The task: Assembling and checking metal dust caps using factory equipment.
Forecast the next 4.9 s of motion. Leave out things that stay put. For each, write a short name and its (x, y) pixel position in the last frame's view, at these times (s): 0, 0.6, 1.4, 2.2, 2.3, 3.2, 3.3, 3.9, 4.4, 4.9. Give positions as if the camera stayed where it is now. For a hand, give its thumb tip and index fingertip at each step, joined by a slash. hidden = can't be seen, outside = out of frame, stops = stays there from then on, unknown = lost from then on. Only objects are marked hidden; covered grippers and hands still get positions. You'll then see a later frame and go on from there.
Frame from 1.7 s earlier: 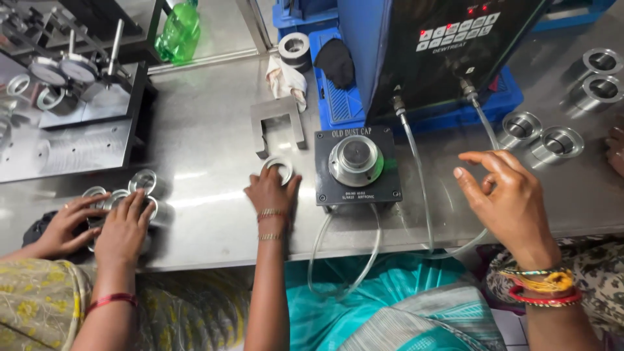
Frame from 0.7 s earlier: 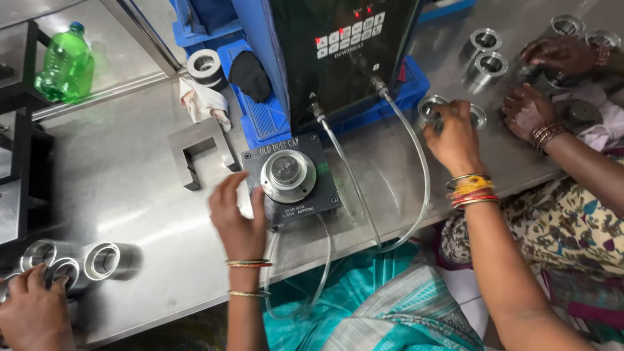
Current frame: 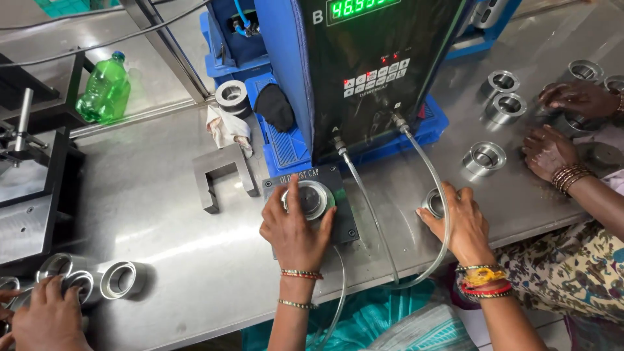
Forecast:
metal dust cap: (307, 198) (310, 201) (238, 168) (237, 197) (231, 185) (238, 231) (219, 239) (183, 262) stops
metal dust cap: (438, 203) (478, 191) (304, 192) (292, 198) (290, 199) (294, 199) (294, 198) (300, 197) (301, 195) (286, 200)
left hand: (330, 215)/(297, 174) (334, 220)/(291, 171) (270, 189)/(229, 151) (257, 211)/(239, 196) (249, 202)/(241, 195) (262, 232)/(243, 235) (247, 241)/(231, 240) (302, 179)/(296, 169) (299, 181)/(297, 173) (289, 188)/(282, 177)
right hand: (419, 212)/(444, 183) (470, 181)/(480, 173) (303, 203)/(309, 163) (284, 211)/(291, 174) (284, 211)/(291, 175) (284, 211)/(291, 175) (283, 211)/(289, 174) (295, 214)/(291, 171) (299, 209)/(290, 169) (302, 212)/(287, 174)

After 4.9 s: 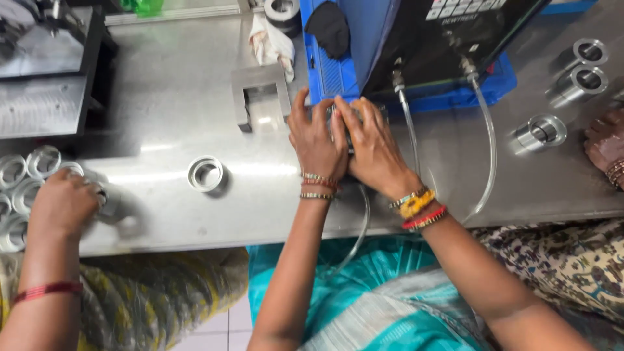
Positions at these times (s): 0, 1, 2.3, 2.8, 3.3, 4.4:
metal dust cap: (339, 125) (352, 136) (338, 101) (278, 144) (275, 123) (267, 135)
metal dust cap: (541, 133) (510, 159) (409, 127) (349, 129) (355, 128) (355, 128)
left hand: (338, 117)/(332, 104) (369, 157)/(357, 113) (364, 131)/(329, 66) (297, 156)/(266, 125) (287, 139)/(284, 129) (284, 150)/(272, 146)
right hand: (343, 146)/(339, 101) (491, 167)/(526, 150) (387, 147)/(404, 100) (336, 150)/(349, 104) (382, 151)/(391, 115) (504, 170)/(504, 169)

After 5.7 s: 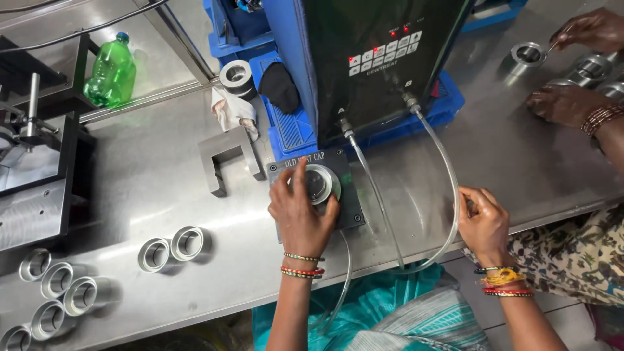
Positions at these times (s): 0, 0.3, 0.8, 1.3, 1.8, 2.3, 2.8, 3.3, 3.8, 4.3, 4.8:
metal dust cap: (188, 244) (188, 244) (188, 244) (188, 244) (188, 244) (188, 244) (188, 244) (190, 237) (155, 230) (142, 230) (142, 230)
metal dust cap: (315, 184) (315, 186) (304, 166) (237, 196) (232, 170) (232, 163) (231, 167) (227, 242) (177, 240) (157, 246) (160, 250)
left hand: (334, 199)/(298, 158) (340, 197)/(296, 159) (333, 180)/(289, 139) (260, 202)/(228, 183) (243, 188)/(242, 174) (241, 179)/(242, 167) (249, 182)/(244, 178) (250, 237)/(212, 229) (208, 239)/(188, 224) (198, 250)/(195, 235) (201, 247)/(199, 235)
right hand: (457, 193)/(460, 187) (457, 195)/(458, 189) (458, 195)/(458, 188) (457, 191)/(456, 188) (458, 189)/(457, 186) (464, 191)/(463, 188) (458, 195)/(458, 192) (452, 193)/(453, 184) (453, 183)/(454, 179) (453, 178)/(454, 173) (496, 167)/(493, 165)

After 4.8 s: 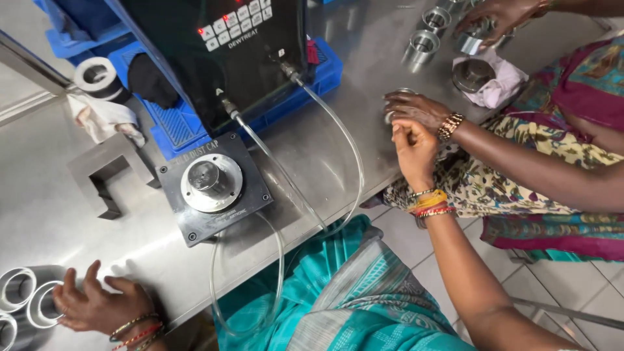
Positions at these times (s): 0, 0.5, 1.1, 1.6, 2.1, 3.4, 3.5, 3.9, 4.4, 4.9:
metal dust cap: (400, 105) (371, 127) (360, 101) (181, 184) (183, 193) (201, 185) (205, 184) (203, 188) (192, 184) (134, 231)
metal dust cap: hidden hidden hidden (317, 163) (317, 163) (362, 161) (363, 160) (362, 159) (294, 155) (190, 188)
left hand: (114, 286)/(107, 273) (109, 293)/(106, 276) (120, 283)/(119, 270) (122, 284)/(122, 269) (122, 286)/(120, 271) (248, 188)/(191, 148) (250, 184)/(186, 154) (251, 191)/(185, 160) (244, 188)/(183, 151) (178, 222)/(131, 215)
right hand: (394, 127)/(392, 124) (357, 147)/(369, 132) (345, 108)/(361, 88) (189, 208)/(173, 158) (189, 217)/(187, 160) (349, 174)/(371, 139) (348, 174)/(370, 138) (349, 168)/(371, 138) (290, 168)/(294, 121) (196, 209)/(187, 162)

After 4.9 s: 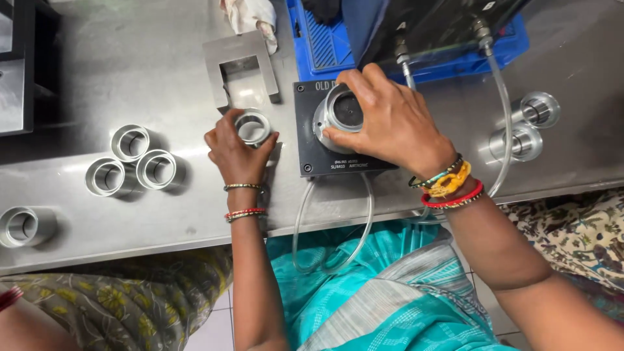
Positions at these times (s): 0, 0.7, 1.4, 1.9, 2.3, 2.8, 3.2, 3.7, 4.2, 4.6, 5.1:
metal dust cap: (252, 129) (251, 85) (240, 89) (198, 151) (209, 143) stops
metal dust cap: (346, 108) (352, 110) (352, 110) (352, 110) (369, 115) (371, 112) (368, 101) (242, 117) (260, 100) (253, 77) (242, 98)
metal dust cap: (518, 143) (518, 143) (518, 143) (489, 145) (498, 148) (507, 150) (525, 119) (332, 111) (353, 107) (355, 102) (355, 102)
left hand: (278, 137)/(242, 111) (258, 106)/(261, 92) (265, 103)/(242, 103) (237, 139)/(225, 115) (391, 124)/(348, 68) (386, 137)/(338, 73) (374, 137)/(361, 56) (267, 127)/(229, 93) (275, 125)/(266, 112) (255, 99)/(261, 88) (264, 111)/(241, 110)
right hand: (330, 132)/(344, 79) (382, 145)/(395, 108) (590, 112)/(596, 108) (480, 154)/(532, 125) (483, 148)/(530, 133) (493, 148)/(530, 131) (509, 121)/(547, 86) (317, 135)/(328, 81) (346, 143)/(362, 90) (404, 146)/(410, 121) (531, 105)/(543, 94)

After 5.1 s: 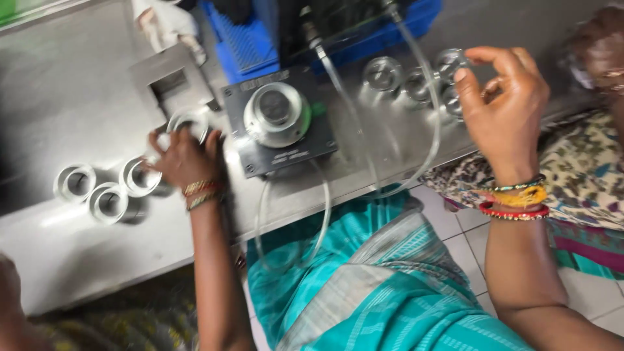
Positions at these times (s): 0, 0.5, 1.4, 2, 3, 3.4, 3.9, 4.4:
metal dust cap: (141, 175) (115, 175) (107, 177) stops
metal dust cap: (188, 127) (143, 182) (134, 204) stops
metal dust cap: (276, 107) (276, 107) (303, 121) (202, 106) (199, 103) (202, 109) (162, 172) (165, 178)
metal dust cap: (454, 101) (470, 110) (528, 80) (305, 116) (281, 110) (285, 108) (286, 109) (293, 111)
left hand: (217, 133)/(194, 138) (178, 176)/(149, 167) (329, 137)/(273, 87) (252, 112)/(181, 77) (225, 123)/(214, 104) (237, 117)/(216, 117) (204, 161)/(188, 136) (289, 97)/(285, 89)
right hand: (456, 77)/(464, 64) (438, 122)/(485, 93) (495, 83)/(526, 60) (297, 140)/(304, 79) (276, 128)/(285, 77) (273, 128)/(287, 76) (271, 132)/(282, 76) (280, 136)/(284, 79)

